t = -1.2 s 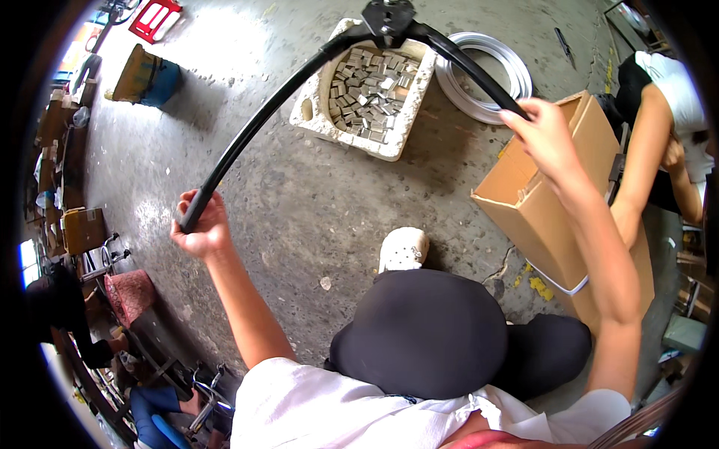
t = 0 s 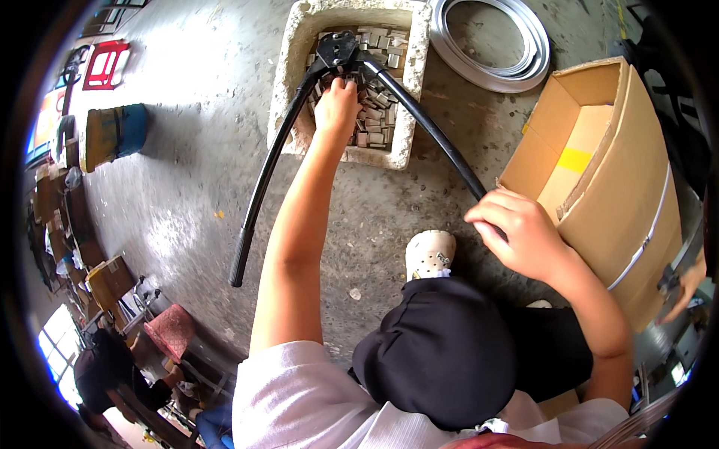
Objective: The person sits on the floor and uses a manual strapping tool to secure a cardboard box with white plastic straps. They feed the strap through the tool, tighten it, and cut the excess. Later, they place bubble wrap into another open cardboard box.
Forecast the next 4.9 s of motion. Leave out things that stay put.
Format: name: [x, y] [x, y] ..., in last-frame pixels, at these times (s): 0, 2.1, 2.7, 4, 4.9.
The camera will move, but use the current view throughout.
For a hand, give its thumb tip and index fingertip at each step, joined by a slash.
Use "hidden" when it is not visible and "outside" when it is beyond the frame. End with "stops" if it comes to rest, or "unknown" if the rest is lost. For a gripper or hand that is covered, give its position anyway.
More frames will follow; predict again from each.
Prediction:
black long-handled strap crimper: [338, 53] [623, 354] stops
coil of white plastic strapping: [490, 38] hidden [656, 332] [625, 277] [622, 274]
left hand: [358, 106]/[352, 92] [553, 131]/[557, 141] [655, 314]/[655, 318] [649, 297]/[648, 298] [650, 295]/[650, 297]

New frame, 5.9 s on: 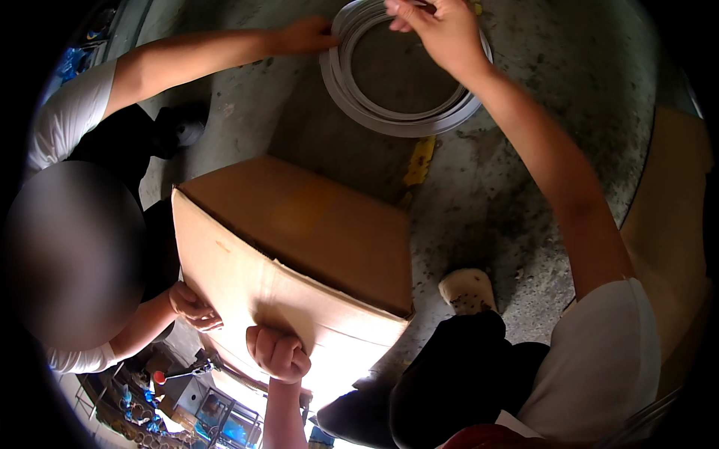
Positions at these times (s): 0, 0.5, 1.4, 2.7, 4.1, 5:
coil of white plastic strapping: [404, 65] [397, 105] stops
long cardboard box: [292, 275] [292, 275] [292, 275] [280, 272] [295, 363] [295, 363]
white plastic strap length: hidden [328, 214] [433, 291] [404, 223] [441, 304] [380, 342]
left hand: [289, 342]/[293, 349] [291, 335]/[297, 321] [447, 314]/[465, 297] [303, 347]/[323, 336] [399, 297]/[400, 291] [407, 319]/[404, 312]
right hand: [396, 3]/[396, 8] [418, 250]/[405, 253] [554, 209]/[460, 250] [414, 236]/[411, 230] [398, 281]/[407, 285] [392, 359]/[388, 355]

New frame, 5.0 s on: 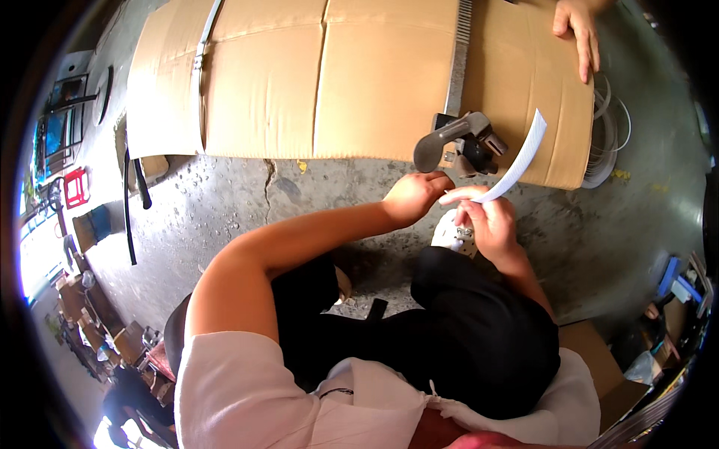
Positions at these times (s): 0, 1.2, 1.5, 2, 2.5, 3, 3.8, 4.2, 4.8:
metal strap tensioner tool: [463, 137] [453, 133] [448, 137] [456, 141] [458, 138] [454, 122] stops
white plastic strap length: [511, 174] [510, 158] [496, 147] [502, 124] [481, 98] [468, 78] [480, 82] [477, 85] [473, 80]
left hand: [436, 197]/[446, 190] [442, 177]/[461, 159] [437, 193]/[427, 205] [439, 193]/[425, 205] [442, 193]/[435, 200] [428, 169]/[434, 174] [438, 219]/[439, 180] [440, 176]/[441, 182] [420, 202]/[412, 192]
right hand: [464, 200]/[458, 194] [506, 132]/[511, 141] [488, 121]/[496, 124] [492, 98]/[497, 104] [472, 74]/[478, 78] [463, 56]/[469, 61] [484, 54]/[487, 66] [483, 54]/[487, 65] [479, 47]/[480, 62]

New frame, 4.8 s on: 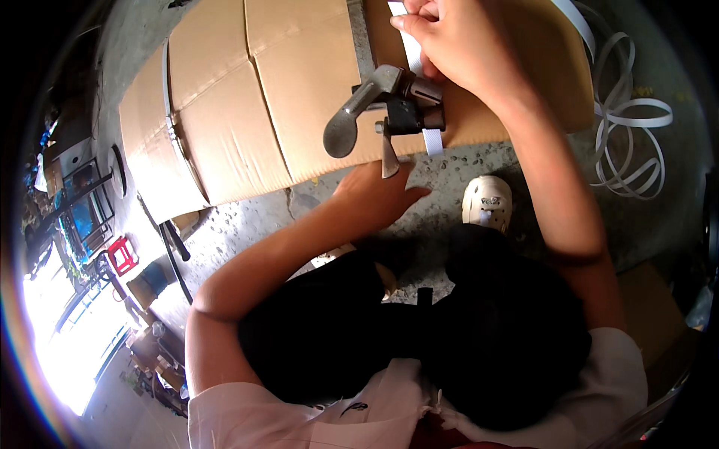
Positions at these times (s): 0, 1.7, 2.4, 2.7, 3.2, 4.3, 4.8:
small metal strap seal: hidden hidden hidden hidden [357, 309] [399, 193] [404, 199]
white plastic strap length: [410, 47] outside stops
left hand: [422, 188]/[413, 179] [378, 148]/[404, 73] [243, 182]/[319, 31] [298, 242]/[347, 78] [239, 308]/[288, 231] [375, 266]/[322, 163] [388, 254]/[346, 149]
right hand: [405, 7]/[415, 22] [473, 121]/[481, 101] [349, 181]/[333, 151] [365, 197]/[373, 184] [346, 287]/[350, 316] [431, 228]/[441, 83] [449, 235]/[438, 135]

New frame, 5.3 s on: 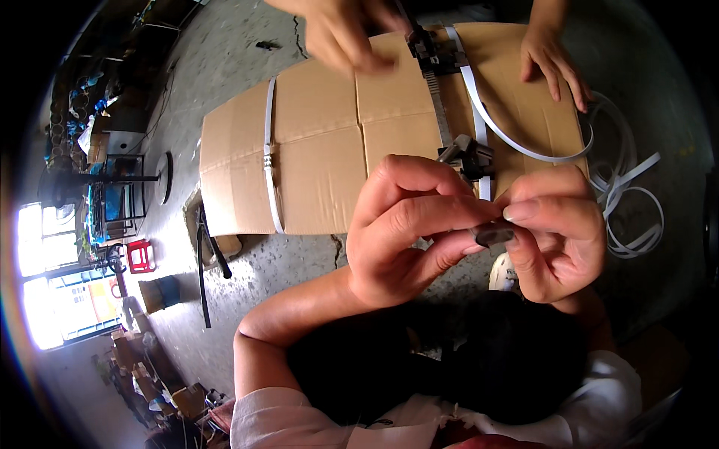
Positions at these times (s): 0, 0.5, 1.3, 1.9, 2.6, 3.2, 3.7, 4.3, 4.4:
small metal strap seal: [493, 235] [485, 253] [496, 270] [565, 238] [525, 163] [509, 146] [509, 139] [496, 127] [490, 115]
left hand: [484, 245]/[481, 211] [479, 245]/[476, 228] [481, 264]/[477, 250] [439, 224]/[446, 221] [489, 127]/[473, 93] [487, 105]/[484, 89] stops
right hand: [499, 227]/[511, 213] [467, 265]/[499, 243] [479, 277]/[514, 260] [556, 253]/[588, 226] [527, 172]/[536, 163] [516, 158]/[519, 151] [517, 152]/[520, 145] [505, 141]/[507, 134] [497, 133]/[496, 121]

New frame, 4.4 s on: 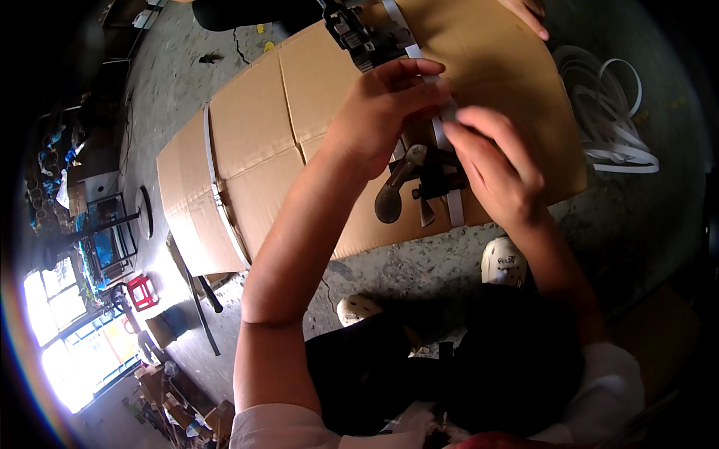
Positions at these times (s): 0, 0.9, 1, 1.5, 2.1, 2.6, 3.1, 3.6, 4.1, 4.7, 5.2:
black long-handled strap crimper: [197, 283] [197, 283] [197, 283] [197, 283] [197, 283] [197, 283] [197, 283] [197, 283] [197, 283] [167, 274] [131, 294]
small metal strap seal: [449, 114] [406, 44] [417, 67] [416, 70] [420, 66] [433, 106] [428, 111] stops
white plastic strap length: [443, 101] [440, 112] [441, 109] [437, 106] [433, 108] [436, 126] stops
left hand: [442, 90]/[437, 65] [415, 61]/[416, 29] [423, 85]/[430, 54] [425, 92]/[431, 46] [424, 77]/[435, 41] [421, 102]/[418, 51] [289, 97]/[292, 77] [207, 328]/[204, 321] [222, 311]/[227, 317] [174, 311]/[177, 308] [157, 379]/[155, 366]
right hand: [464, 132]/[460, 120] [451, 104]/[438, 130] [451, 102]/[440, 126] [446, 99]/[443, 130] [435, 101]/[441, 135] [453, 127]/[448, 94] [471, 96]/[467, 64] [374, 212]/[342, 201] [205, 274]/[198, 286] [162, 278]/[165, 273] unknown

